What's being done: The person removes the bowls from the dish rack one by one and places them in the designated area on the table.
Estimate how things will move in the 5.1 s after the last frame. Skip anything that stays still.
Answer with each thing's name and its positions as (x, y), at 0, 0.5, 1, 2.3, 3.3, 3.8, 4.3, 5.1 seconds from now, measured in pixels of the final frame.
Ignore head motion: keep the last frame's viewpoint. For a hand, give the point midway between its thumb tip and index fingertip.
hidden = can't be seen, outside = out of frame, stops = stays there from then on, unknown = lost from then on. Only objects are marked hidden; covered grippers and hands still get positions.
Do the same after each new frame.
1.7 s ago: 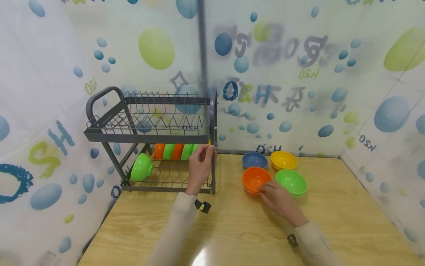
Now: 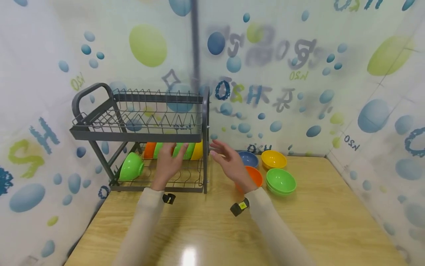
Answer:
green plastic bowl: (131, 167) (131, 167) (135, 165) (144, 163) (177, 171) (186, 175) (198, 182) (219, 187)
left hand: (183, 140) (144, 139) (122, 154) (129, 160) (164, 171) (175, 178) (188, 188) (211, 196)
right hand: (208, 146) (202, 142) (199, 142) (199, 143) (198, 143) (201, 144) (208, 172) (225, 198)

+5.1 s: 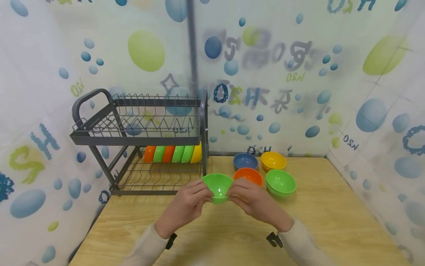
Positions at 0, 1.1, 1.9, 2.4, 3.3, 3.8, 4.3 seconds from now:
green plastic bowl: (217, 188) (245, 171) (274, 165) (282, 173) (281, 180) stops
left hand: (210, 197) (200, 158) (202, 147) stops
right hand: (224, 200) (252, 186) (276, 179) (283, 184) (281, 192) (275, 189) (255, 182)

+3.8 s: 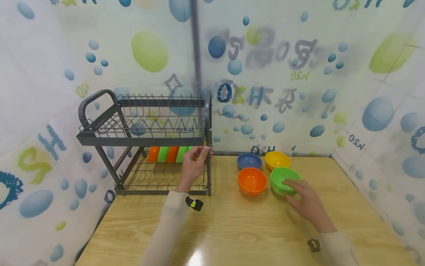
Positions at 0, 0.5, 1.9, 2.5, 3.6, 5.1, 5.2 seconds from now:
yellow plastic bowl: (201, 153) (201, 153) (201, 153) (201, 153) (199, 151) (189, 144) (189, 145)
left hand: (207, 149) (206, 149) (197, 140) (196, 146) (190, 146) (176, 149) (175, 151)
right hand: (280, 189) (259, 182) (205, 144) stops

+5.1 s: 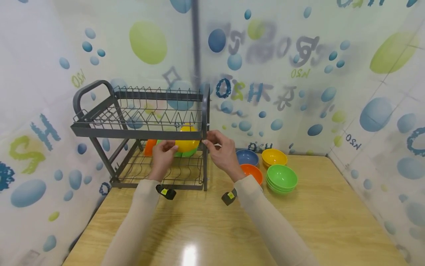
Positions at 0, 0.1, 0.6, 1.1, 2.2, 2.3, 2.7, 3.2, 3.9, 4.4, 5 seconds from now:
yellow plastic bowl: (187, 140) (186, 140) (184, 150) (184, 161) (219, 181) (221, 181) (226, 181) (241, 170) (267, 152) (279, 145) (279, 149)
left hand: (173, 144) (172, 146) (167, 157) (166, 169) (197, 189) (199, 190) (207, 190) (205, 166) (200, 142) (204, 142) (204, 143)
right hand: (200, 138) (200, 138) (201, 138) (202, 138) (221, 196) (223, 198) (229, 198) (242, 187) (268, 163) (282, 156) (284, 158)

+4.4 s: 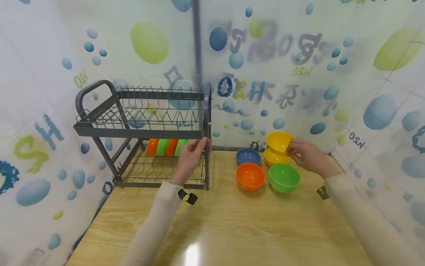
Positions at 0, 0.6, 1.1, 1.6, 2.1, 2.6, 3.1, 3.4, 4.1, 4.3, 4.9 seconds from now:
yellow plastic bowl: (280, 143) (281, 148) (276, 153) stops
left hand: (205, 141) (205, 142) (205, 143) (205, 142) (205, 142) (205, 142) (205, 142) (205, 142) (192, 135) (188, 129) (186, 137)
right hand: (284, 155) (286, 156) (282, 161) (281, 165) (283, 162) (272, 154) (250, 150) (235, 149) (206, 139) (202, 138) (200, 139)

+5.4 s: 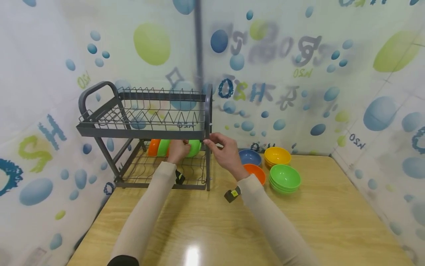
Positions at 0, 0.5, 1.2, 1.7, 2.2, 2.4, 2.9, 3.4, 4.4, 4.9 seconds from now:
green plastic bowl: (193, 148) (193, 147) (191, 147) (188, 152) (186, 157) (187, 160) (198, 170) (212, 179) (234, 174) (256, 165)
left hand: (180, 144) (182, 143) (178, 146) (174, 157) (170, 167) (171, 171) (178, 183) (191, 190) (216, 177) (202, 148)
right hand: (201, 140) (201, 139) (201, 140) (201, 140) (203, 139) (205, 140) (208, 169) (219, 193) (240, 190) (260, 180)

